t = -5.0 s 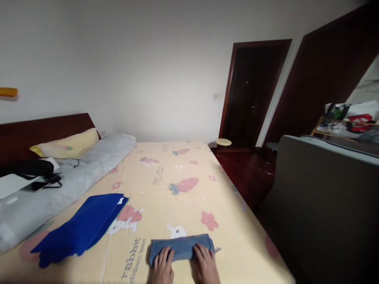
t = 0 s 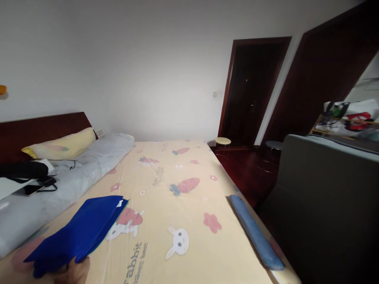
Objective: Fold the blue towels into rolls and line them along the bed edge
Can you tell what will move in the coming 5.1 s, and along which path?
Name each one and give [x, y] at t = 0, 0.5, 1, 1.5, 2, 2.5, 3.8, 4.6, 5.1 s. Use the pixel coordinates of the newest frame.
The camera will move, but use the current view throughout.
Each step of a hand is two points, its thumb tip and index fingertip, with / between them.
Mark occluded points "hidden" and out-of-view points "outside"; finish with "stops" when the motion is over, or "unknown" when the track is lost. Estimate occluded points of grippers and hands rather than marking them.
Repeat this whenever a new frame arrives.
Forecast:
royal blue towel: hidden hidden hidden [198, 283] outside outside [196, 233] [176, 191] [179, 211]

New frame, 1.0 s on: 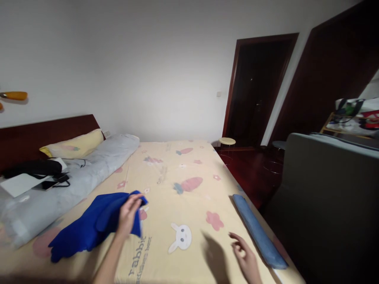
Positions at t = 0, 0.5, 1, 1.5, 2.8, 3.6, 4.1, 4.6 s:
royal blue towel: hidden [195, 263] [196, 270] [196, 268] [197, 227] [178, 188] [181, 207] [185, 230]
right hand: [234, 246]/[231, 236] [195, 251]/[195, 247] [193, 257]/[192, 254] [195, 249]/[197, 253] unknown

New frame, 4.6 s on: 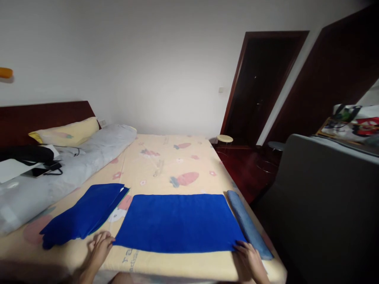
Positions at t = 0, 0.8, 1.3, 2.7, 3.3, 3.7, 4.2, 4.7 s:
royal blue towel: [179, 222] [178, 228] [179, 230] [179, 223] stops
left hand: [107, 245]/[115, 242] [168, 234]/[171, 221] [120, 251]/[118, 237] [150, 230]/[151, 218] [148, 207]/[146, 200] [142, 208]/[137, 200] [180, 212]/[181, 203] [145, 204]/[138, 199]
right hand: [239, 250]/[232, 247] [182, 235]/[179, 223] [230, 248]/[231, 235] [197, 228]/[198, 216] [210, 207]/[213, 199] [216, 207]/[222, 201] [179, 212]/[177, 202] [215, 208]/[222, 201]

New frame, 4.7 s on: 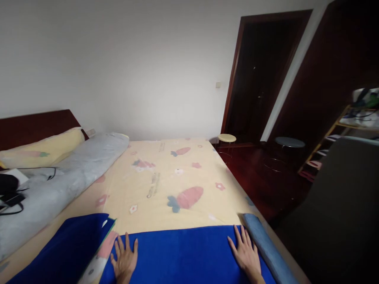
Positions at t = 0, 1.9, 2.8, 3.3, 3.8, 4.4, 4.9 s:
royal blue towel: [185, 260] [185, 260] [186, 258] [165, 220] [160, 243] [167, 236] [159, 249]
left hand: [136, 242]/[126, 234] [183, 251]/[185, 236] [175, 204]/[173, 203] [111, 206]/[111, 196] [96, 224]/[98, 207] [104, 225]/[107, 218] [92, 222]/[100, 211]

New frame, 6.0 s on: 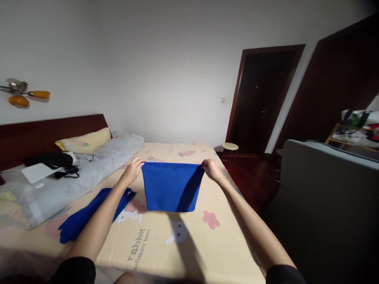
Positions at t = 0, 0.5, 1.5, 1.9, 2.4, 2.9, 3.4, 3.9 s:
royal blue towel: [172, 186] [174, 186] [179, 184] [181, 228] [181, 233] stops
left hand: [144, 163]/[147, 163] [142, 165]/[143, 168] [151, 189]/[154, 190] [149, 257]/[154, 259] [167, 263]/[175, 248] [164, 260]/[164, 243] [173, 253]/[177, 238] [171, 243]/[174, 228]
right hand: [202, 167]/[200, 166] [204, 164]/[203, 165] [205, 189]/[203, 189] [210, 257]/[211, 264] [198, 260]/[193, 247] [197, 266]/[201, 247] [187, 254]/[187, 238] [187, 243]/[187, 229]

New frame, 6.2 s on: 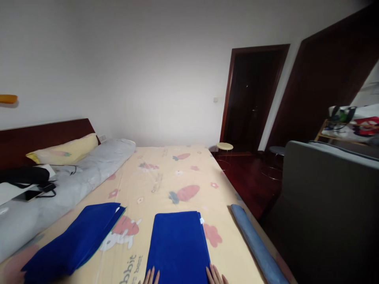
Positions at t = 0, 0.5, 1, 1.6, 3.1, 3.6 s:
royal blue towel: [178, 249] [178, 249] [178, 249] [178, 249] [180, 261] [180, 256]

